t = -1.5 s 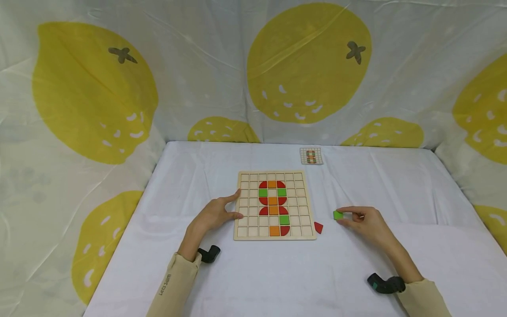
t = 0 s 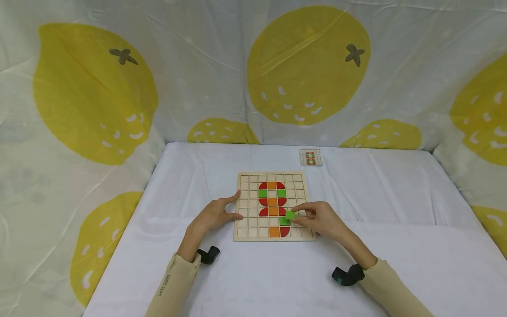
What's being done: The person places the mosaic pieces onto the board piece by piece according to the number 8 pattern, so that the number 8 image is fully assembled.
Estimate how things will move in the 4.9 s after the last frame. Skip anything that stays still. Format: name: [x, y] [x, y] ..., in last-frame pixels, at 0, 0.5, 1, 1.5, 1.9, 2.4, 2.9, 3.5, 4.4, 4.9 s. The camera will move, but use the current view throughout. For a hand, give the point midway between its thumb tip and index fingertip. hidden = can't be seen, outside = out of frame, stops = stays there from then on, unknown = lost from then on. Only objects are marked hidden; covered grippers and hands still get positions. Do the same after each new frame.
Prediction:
green square mosaic piece: [290, 216] [265, 219] stops
right hand: [287, 219] [261, 222] [258, 224] [258, 224] [259, 224] [259, 223] [261, 222] [288, 217] [314, 230] [317, 228]

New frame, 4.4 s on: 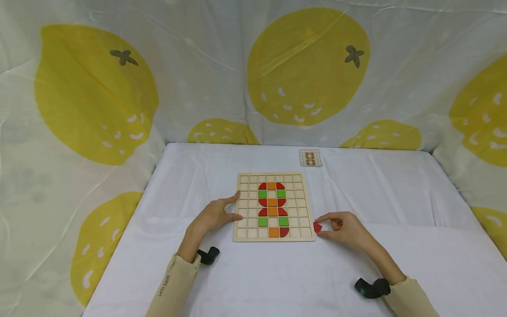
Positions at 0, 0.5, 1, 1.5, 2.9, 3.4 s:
red quarter-circle mosaic piece: [317, 227] [317, 225] [316, 216] [281, 226] [263, 232] hidden
right hand: [313, 231] [316, 229] [314, 221] [279, 231] [258, 235] unknown

